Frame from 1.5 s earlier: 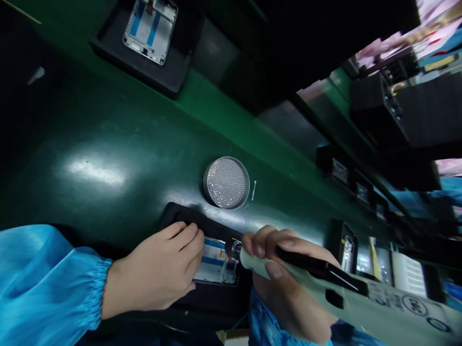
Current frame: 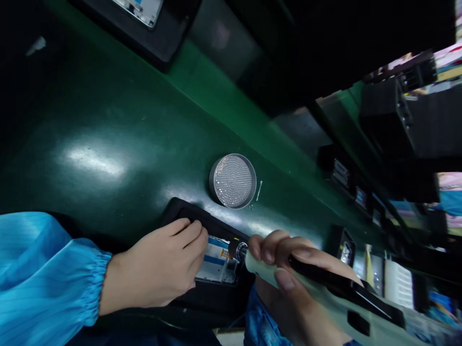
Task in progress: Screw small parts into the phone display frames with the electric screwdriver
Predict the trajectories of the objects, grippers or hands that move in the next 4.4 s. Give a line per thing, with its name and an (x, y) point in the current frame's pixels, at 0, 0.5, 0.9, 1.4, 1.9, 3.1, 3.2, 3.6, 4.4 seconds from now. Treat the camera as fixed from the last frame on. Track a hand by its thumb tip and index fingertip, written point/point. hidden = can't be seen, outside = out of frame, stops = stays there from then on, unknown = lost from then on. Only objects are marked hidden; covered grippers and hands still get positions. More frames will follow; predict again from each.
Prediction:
white electric screwdriver: (365, 317) (359, 317) (356, 324) hidden outside outside outside outside outside
phone display frame with blue strips: (208, 259) (209, 259) (208, 258) (217, 292) (209, 286) (203, 286) (204, 287) (206, 294) (187, 232)
black foam tray: (207, 263) (207, 263) (207, 263) (207, 263) (207, 263) (207, 263) (207, 263) (207, 263) (186, 246)
left hand: (200, 280)/(206, 243) (200, 280)/(206, 245) (200, 280)/(206, 243) (203, 313)/(229, 299) (226, 344)/(238, 324) (218, 333)/(241, 318) (220, 336)/(243, 319) (225, 338)/(248, 321) (207, 211)/(205, 209)
right hand: (275, 267)/(303, 258) (271, 265)/(293, 260) (263, 267)/(285, 272) outside outside outside outside outside outside

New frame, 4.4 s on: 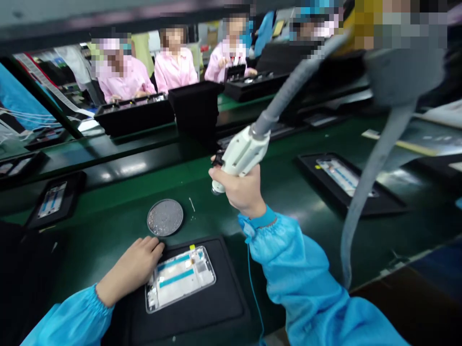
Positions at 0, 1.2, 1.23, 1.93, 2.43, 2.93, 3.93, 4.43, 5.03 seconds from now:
white electric screwdriver: (240, 157) (233, 151) (234, 151) (271, 135) (163, 187) (157, 196) (165, 236) (165, 236) (159, 237)
phone display frame with blue strips: (180, 278) (136, 176) stops
black foam tray: (185, 290) (138, 179) stops
phone display frame with blue strips: hidden (220, 140) (219, 140) (191, 244) (193, 302) (197, 295) (192, 280) stops
black foam tray: hidden (220, 143) (219, 143) (195, 248) (180, 286) stops
left hand: (158, 250)/(164, 250) (212, 158)/(208, 152) (216, 158)/(212, 151) (149, 302)/(156, 293) (185, 308)/(181, 284) (183, 293)/(187, 278) (185, 300)/(178, 271) stops
right hand: (211, 167)/(217, 167) (224, 158)/(223, 151) (224, 157)/(224, 151) (247, 141)/(253, 144) (148, 202)/(150, 191) (145, 210)/(145, 202) (163, 249)/(155, 234) (164, 248)/(157, 234) (160, 247)/(154, 237)

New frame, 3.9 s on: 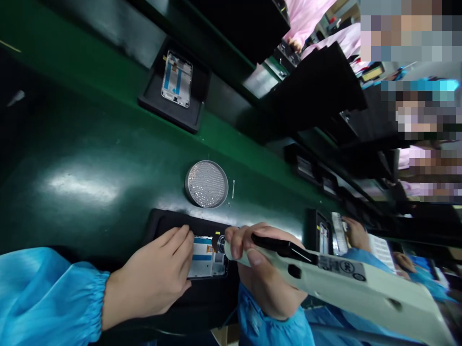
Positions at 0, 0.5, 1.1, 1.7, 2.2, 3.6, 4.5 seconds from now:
white electric screwdriver: (325, 276) (307, 266) (299, 263) (297, 268) (299, 273) (353, 287) (317, 266)
left hand: (195, 281)/(193, 246) (195, 279)/(194, 245) (194, 279)/(195, 247) (198, 279)/(203, 246) (196, 282)/(204, 247) (196, 249)/(201, 248) (200, 240)/(200, 240)
right hand: (247, 252)/(259, 233) (241, 247)/(252, 229) (237, 243)/(245, 231) (355, 314)/(251, 227) (275, 249)/(244, 243) (346, 257)/(304, 261) (355, 283)/(266, 236)

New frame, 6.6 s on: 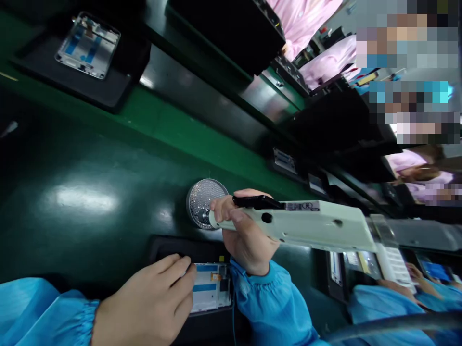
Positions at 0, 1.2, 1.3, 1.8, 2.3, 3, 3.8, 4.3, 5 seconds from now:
white electric screwdriver: (296, 222) (376, 301) (381, 304) (334, 330) (324, 325) (318, 323) (324, 333) hidden hidden
phone display frame with blue strips: (198, 288) (196, 290) (196, 291) (193, 291) (193, 291) (192, 291) (194, 295) outside outside
left hand: (185, 308)/(191, 288) (185, 309)/(192, 287) (187, 311)/(192, 288) (188, 307)/(192, 289) (189, 307)/(193, 287) (189, 308)/(193, 288) (193, 310)/(198, 276) outside outside/(235, 344)
right hand: (234, 209)/(243, 197) (383, 292)/(387, 263) (399, 296)/(401, 266) (265, 292)/(268, 269) (258, 289)/(264, 272) (255, 288)/(260, 272) (253, 290)/(259, 281) outside unknown

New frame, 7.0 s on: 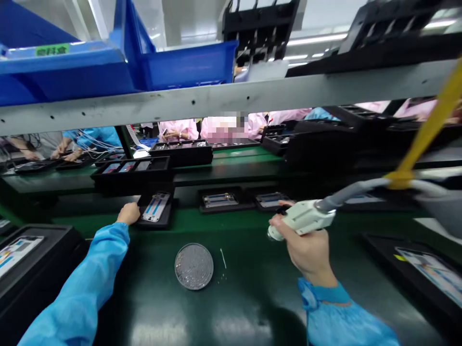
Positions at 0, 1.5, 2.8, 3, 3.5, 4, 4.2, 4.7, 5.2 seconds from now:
white electric screwdriver: (302, 219) (198, 243) (210, 261) (209, 268) (184, 282) (185, 283) (185, 283) (186, 286) (188, 290)
phone display frame with blue strips: (155, 207) (125, 214) stops
black foam tray: (155, 210) (139, 216) stops
phone display frame with blue strips: (220, 200) outside (190, 345) stops
left hand: (146, 207)/(143, 201) outside outside/(190, 333) stops
right hand: (274, 218)/(278, 209) (183, 252)/(183, 242) (209, 251)/(207, 241) (207, 257)/(207, 246) (180, 287)/(178, 273) (181, 289)/(178, 275) (181, 291)/(178, 275) (181, 294)/(178, 279) (182, 299)/(177, 287)

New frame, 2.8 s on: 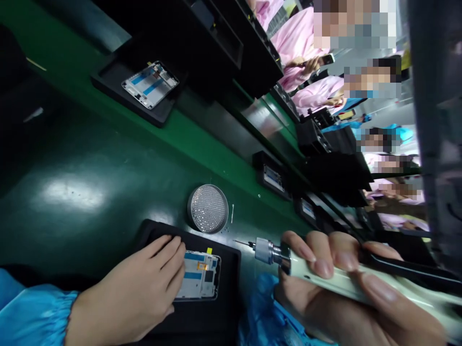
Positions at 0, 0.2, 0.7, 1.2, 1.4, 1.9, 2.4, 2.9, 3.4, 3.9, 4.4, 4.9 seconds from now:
white electric screwdriver: (365, 284) (357, 292) (303, 291) (294, 287) (293, 288) (292, 291) (290, 296) outside outside outside outside outside
phone display frame with blue strips: (185, 275) (185, 275) (186, 276) (186, 276) (186, 277) (186, 277) (186, 276) (212, 319) (226, 337) (230, 342) (231, 345) outside
left hand: (179, 303)/(186, 264) (178, 302)/(187, 264) (179, 304)/(188, 262) (178, 303)/(188, 262) (178, 303)/(188, 263) (178, 304)/(188, 263) (182, 305)/(187, 261) (182, 330)/(207, 317) (182, 329)/(207, 322) (186, 340)/(209, 330) (184, 335)/(215, 324) (176, 343)/(220, 325)
right hand: (354, 259)/(378, 250) (347, 266)/(369, 256) (243, 261)/(253, 246) (238, 260)/(248, 246) (237, 263)/(248, 247) (234, 264)/(243, 249) (228, 267)/(235, 257) (397, 292)/(436, 288) (445, 315)/outside (429, 312)/outside (430, 315)/outside (436, 318)/outside

